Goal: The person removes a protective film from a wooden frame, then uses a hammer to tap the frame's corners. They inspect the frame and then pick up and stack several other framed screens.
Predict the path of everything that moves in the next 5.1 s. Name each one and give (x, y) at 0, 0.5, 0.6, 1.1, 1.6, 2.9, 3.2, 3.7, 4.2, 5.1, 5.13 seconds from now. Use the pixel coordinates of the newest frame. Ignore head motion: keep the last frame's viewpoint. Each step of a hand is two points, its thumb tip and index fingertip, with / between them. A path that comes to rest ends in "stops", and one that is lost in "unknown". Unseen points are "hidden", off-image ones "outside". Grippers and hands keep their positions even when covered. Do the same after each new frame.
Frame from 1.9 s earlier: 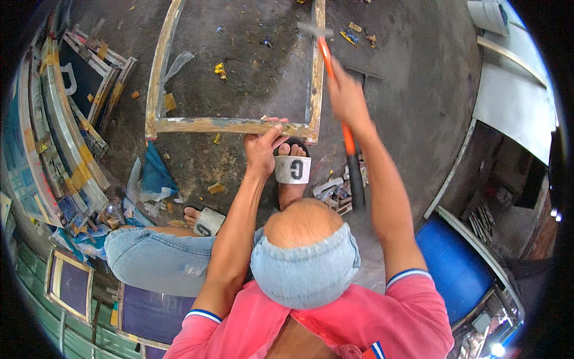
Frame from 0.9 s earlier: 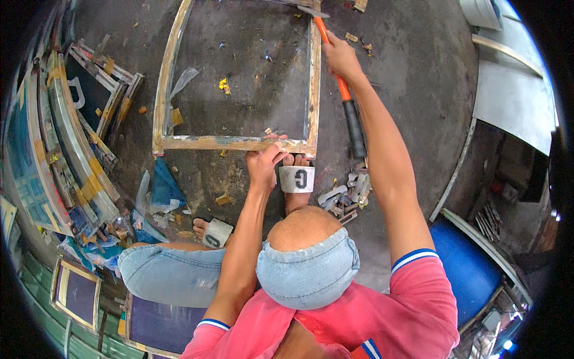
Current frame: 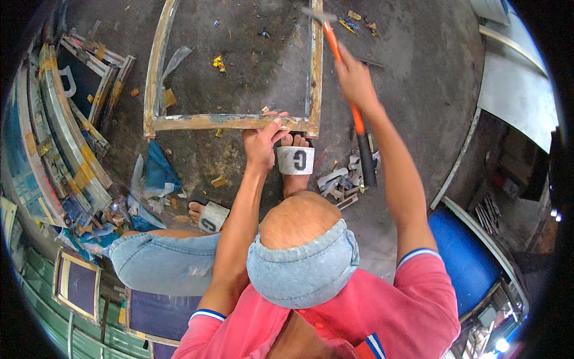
worn wooden screen frame: (239, 47) (237, 44) (235, 46) (225, 57) (261, 57) (227, 53) (224, 50) (248, 51) (204, 57) stops
orange-handled scraper: (352, 97) (347, 93) (344, 68) (341, 64) (393, 81) (345, 121) (346, 67) (384, 67) (326, 108) (334, 162) (334, 163)
left hand: (278, 119)/(279, 113) (264, 119)/(266, 116) (256, 119)/(260, 118) (207, 129)/(227, 137) (170, 106)/(193, 117) (275, 108)/(270, 106) (258, 102)/(268, 107) (176, 98)/(196, 100) (266, 118)/(266, 98) (271, 116)/(270, 108) (270, 115)/(270, 108)
right hand: (342, 63)/(343, 45) (336, 63)/(337, 46) (331, 35)/(332, 22) (338, 33)/(338, 26) (379, 68)/(382, 74) (337, 99)/(341, 76) (331, 36)/(335, 40) (367, 51)/(364, 48) (317, 96)/(314, 94) (330, 163)/(328, 135) (331, 165)/(328, 138)

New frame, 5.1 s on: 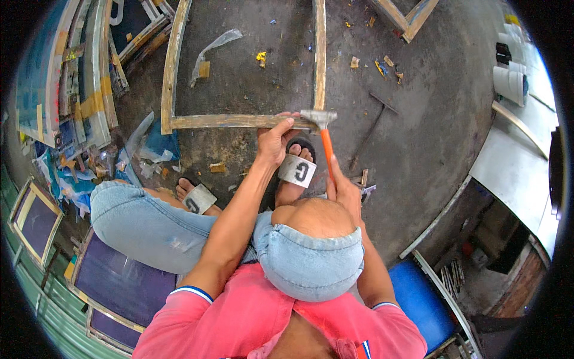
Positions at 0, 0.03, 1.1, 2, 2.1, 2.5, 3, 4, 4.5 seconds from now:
worn wooden screen frame: (248, 47) (248, 46) (247, 49) (244, 50) (243, 51) (246, 47) (245, 47) (273, 49) (282, 36)
orange-handled scraper: (335, 180) (334, 181) (341, 99) (338, 79) (332, 86) (341, 52) (353, 147) (373, 136) (369, 191)
left hand: (290, 121)/(291, 114) (290, 120)/(291, 114) (286, 126)/(288, 118) (281, 130)/(281, 124) (279, 130)/(280, 123) (279, 122)/(283, 121) (281, 124)/(280, 117) (268, 98)/(273, 81) (307, 94)/(309, 91)
right hand: (330, 180)/(336, 154) (330, 182)/(336, 157) (333, 65)/(333, 48) (331, 42)/(333, 30) (327, 50)/(329, 34) (332, 20)/(334, 8) (347, 137)/(353, 131) (373, 108)/(375, 107) (368, 172)/(373, 153)

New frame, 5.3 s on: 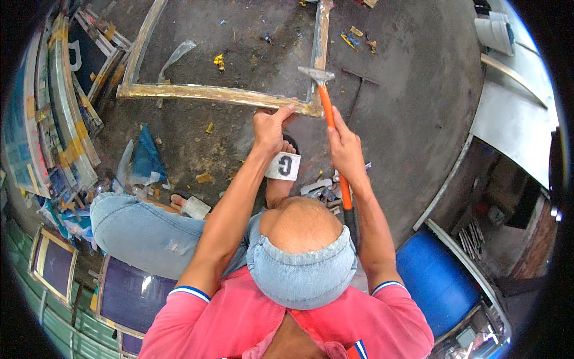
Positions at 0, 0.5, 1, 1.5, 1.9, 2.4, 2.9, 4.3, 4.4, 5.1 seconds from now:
worn wooden screen frame: (231, 43) (228, 46) (229, 49) (220, 37) (223, 42) (218, 42) (226, 44) (231, 28) (236, 20) hidden
orange-handled scraper: (339, 157) (333, 160) (335, 164) (341, 149) (334, 117) (329, 114) (331, 98) (338, 179) stops
left hand: (291, 107)/(289, 100) (285, 110)/(278, 101) (282, 109)/(276, 102) (271, 105)/(266, 97) (273, 108)/(268, 101) (269, 110)/(265, 104) (273, 115)/(268, 107) (232, 114)/(230, 124) (233, 116)/(231, 126) (162, 86)/(160, 93)
right hand: (331, 134)/(336, 114) (326, 135)/(329, 114) (326, 127)/(329, 108) (324, 114)/(324, 99) (319, 74)/(319, 63) (315, 60)/(311, 51) (319, 47)/(318, 40) (357, 27)/(381, 12) (362, 7)/outside (368, 29)/(400, 6)

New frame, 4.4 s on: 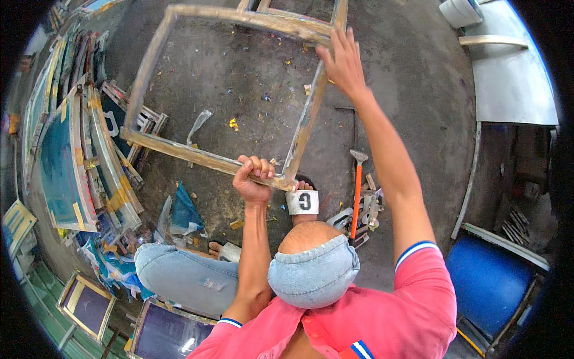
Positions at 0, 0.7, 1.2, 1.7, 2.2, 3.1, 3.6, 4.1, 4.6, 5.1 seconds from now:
worn wooden screen frame: (233, 90) (145, 29) (155, 39) (148, 45) (153, 34) (157, 39) (160, 30) (143, 31) (123, 42) (125, 28)
left hand: (247, 163)/(248, 171) (192, 138)/(190, 144) (164, 155)/(169, 162) (154, 160)/(164, 165) (158, 163)/(164, 168) (158, 166)/(164, 170) (155, 169)/(162, 173) (159, 178)/(164, 178) (152, 188)/(156, 186) (154, 182)/(157, 181)
right hand: (319, 49)/(336, 28) (317, 67)/(332, 39) (294, 53)/(299, 15) (252, 191)/(228, 163) (319, 37)/(294, 7) (294, 113)/(272, 84) (351, 15)/outside outside/(345, 5) outside (357, 49)/(354, 41)

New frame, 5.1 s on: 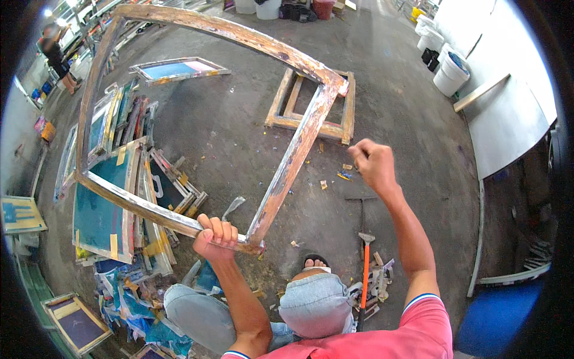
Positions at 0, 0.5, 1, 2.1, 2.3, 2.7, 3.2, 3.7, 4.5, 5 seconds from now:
worn wooden screen frame: (202, 117) (201, 110) (197, 113) (204, 112) (209, 110) (208, 117) (205, 111) (198, 111) (225, 109) (252, 110)
left hand: (208, 233)/(208, 234) (208, 236)/(209, 236) (204, 239)/(205, 240) (218, 235)/(218, 236) (220, 232)/(219, 235) (234, 228)/(231, 231) (246, 228)/(238, 231) (231, 229)/(225, 233) (257, 226)/(250, 232) (248, 231)/(242, 233)
right hand: (357, 149)/(355, 143) (340, 76)/(345, 69) (338, 92)/(331, 80) (331, 88)/(353, 106) (337, 99)/(343, 110) (344, 107)/(345, 96) (323, 132)/(326, 131) (331, 110)/(338, 107) (325, 104)/(321, 95) (363, 130)/(355, 141)

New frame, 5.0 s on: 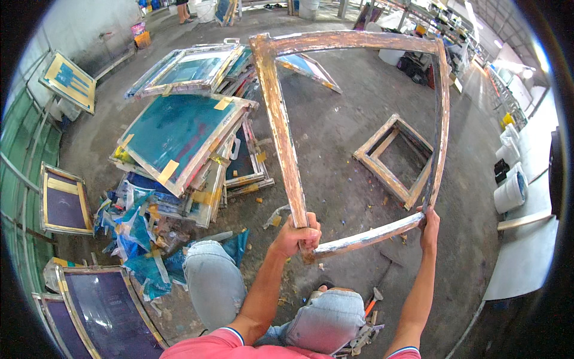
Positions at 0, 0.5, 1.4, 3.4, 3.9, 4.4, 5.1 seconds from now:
worn wooden screen frame: (359, 139) (351, 168) (351, 183) (402, 161) stops
silver metal screen frame: hidden hidden hidden (339, 160) (343, 159) (354, 164) (306, 156)
left hand: (316, 233)/(308, 232) (295, 205)/(295, 206) (285, 196)/(288, 202) (374, 229)/(365, 248) (380, 240)/(368, 261) (382, 239)/(369, 268) (367, 211)/(360, 245)
right hand: (432, 205)/(420, 211) (390, 234)/(392, 239) (386, 270)/(388, 267) (256, 209)/(261, 185) (263, 181)/(251, 133) (432, 54)/(425, 50) (403, 167)/(425, 147)

